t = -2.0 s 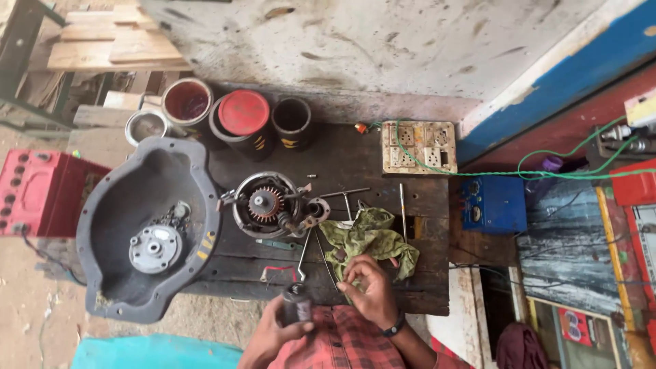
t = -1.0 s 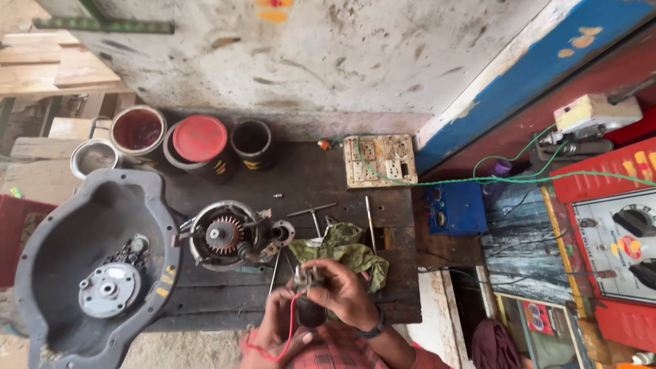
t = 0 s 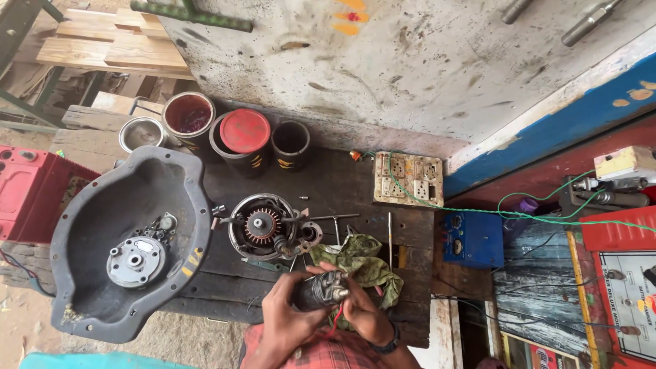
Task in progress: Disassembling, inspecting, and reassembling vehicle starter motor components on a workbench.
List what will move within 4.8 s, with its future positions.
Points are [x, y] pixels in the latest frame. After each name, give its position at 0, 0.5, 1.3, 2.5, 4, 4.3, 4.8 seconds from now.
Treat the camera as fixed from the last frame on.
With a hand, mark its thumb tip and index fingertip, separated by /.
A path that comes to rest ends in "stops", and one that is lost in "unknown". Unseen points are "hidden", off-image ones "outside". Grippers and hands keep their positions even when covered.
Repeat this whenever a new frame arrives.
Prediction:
black starter solenoid with red wire: [321, 291] [333, 289] [330, 236] [315, 228] [327, 216] [323, 224] [326, 225]
left hand: [330, 303]/[310, 275] [331, 308]/[317, 275] [299, 279]/[293, 239] [260, 313]/[291, 249] [313, 289]/[310, 249] [309, 290]/[314, 254] [309, 292]/[312, 256]
right hand: [347, 298]/[324, 262] [322, 314]/[329, 269] [310, 253]/[326, 216] [298, 240]/[319, 209] [308, 224]/[328, 206] stops

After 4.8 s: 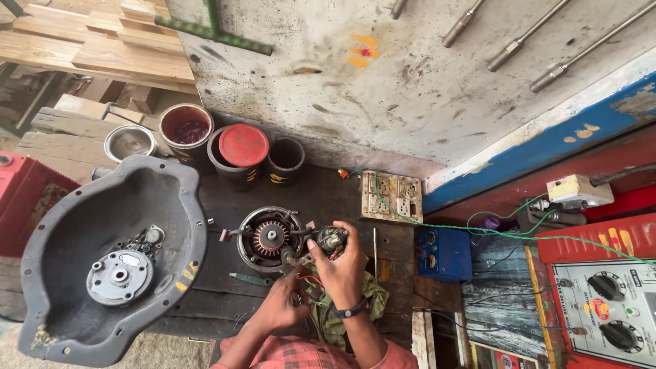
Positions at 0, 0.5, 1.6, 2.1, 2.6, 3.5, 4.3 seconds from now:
black starter solenoid with red wire: [331, 241] [330, 240] [323, 245] [317, 241] [319, 232] [350, 250] [366, 270]
left hand: [307, 307]/[309, 272] [304, 306]/[310, 264] [296, 312]/[303, 270] [309, 313]/[303, 264] [291, 285]/[292, 272] [320, 294]/[318, 276] [340, 318]/[332, 281]
right hand: [311, 241]/[336, 223] [312, 252]/[336, 222] [305, 249]/[336, 222] [308, 257]/[333, 202] [309, 251]/[326, 196] [349, 260]/[375, 207] [387, 255]/[352, 241]

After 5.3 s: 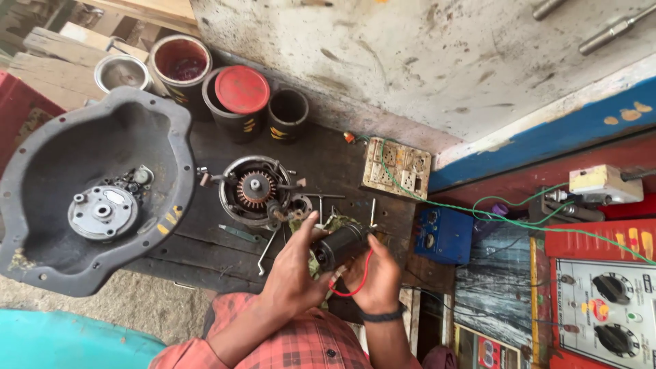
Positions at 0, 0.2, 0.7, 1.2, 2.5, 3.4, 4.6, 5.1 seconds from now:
black starter solenoid with red wire: [340, 246] [345, 243] [355, 246] [360, 224] [320, 197] stops
left hand: [331, 271]/[314, 213] [345, 268]/[297, 203] [341, 275]/[308, 219] [281, 253]/[277, 223] [270, 249]/[265, 222] [273, 237]/[276, 226] [272, 234]/[268, 229] [281, 235]/[279, 232]
right hand: [373, 239]/[352, 230] [385, 257]/[368, 224] [364, 253]/[377, 212] [384, 212]/[344, 196] [299, 215]/[343, 173] [304, 210]/[344, 161] [297, 208]/[340, 160] [301, 212]/[337, 154]

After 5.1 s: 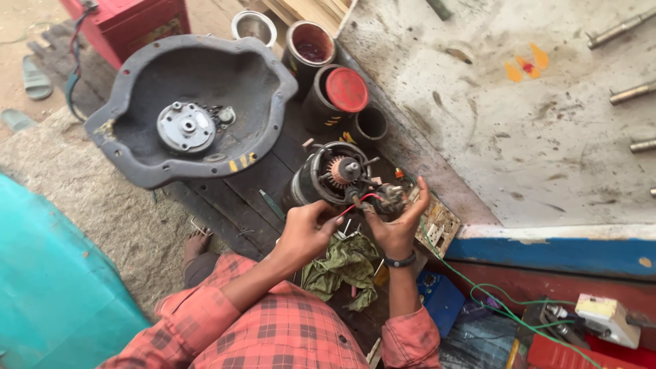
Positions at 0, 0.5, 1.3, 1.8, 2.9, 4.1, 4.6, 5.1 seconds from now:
black starter solenoid with red wire: [390, 200] [379, 204] [371, 200] [377, 200] [373, 199] [373, 203] [372, 203] [378, 196]
green rag: [341, 270] [341, 270] [341, 270] [341, 270] [341, 270] [332, 266] [322, 263] [317, 245]
left hand: [338, 217]/[335, 214] [347, 235]/[350, 202] [344, 235]/[345, 204] [342, 230]/[336, 221] [342, 231]/[342, 216] [303, 277]/[300, 279] [286, 268]/[290, 264] [306, 243]/[307, 239]
right hand: [364, 207]/[418, 177] [359, 206]/[409, 182] [354, 204]/[403, 180] [354, 206]/[399, 176] [347, 210]/[395, 180] [347, 217]/[402, 183] [347, 208]/[397, 191] [338, 243]/[354, 230]

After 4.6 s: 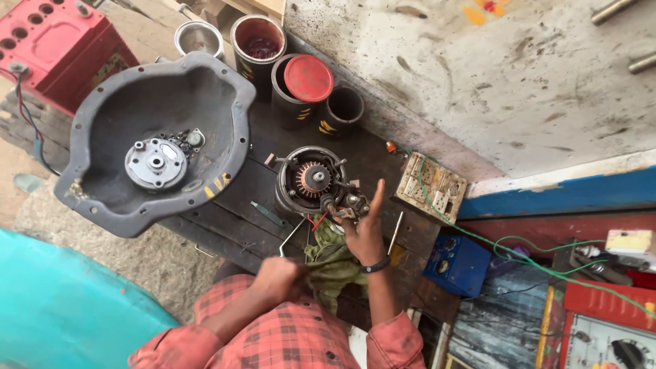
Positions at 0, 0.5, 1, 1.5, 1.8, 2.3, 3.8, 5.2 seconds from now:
green rag: [333, 264] [324, 250] [307, 261] [316, 272] [342, 287] [351, 274] stops
left hand: [299, 280]/[301, 275] [307, 255]/[307, 251] [276, 236]/[277, 231] [284, 256]/[282, 254] [256, 234]/[256, 232] [313, 221]/[303, 147] [305, 242]/[302, 243] [301, 249]/[300, 239]
right hand: [336, 212]/[383, 180] [344, 242]/[357, 225] [333, 286]/[333, 284] [364, 297]/[366, 294] [404, 298]/[410, 293] [335, 222]/[358, 188] [331, 214]/[353, 193] [335, 212]/[351, 191]

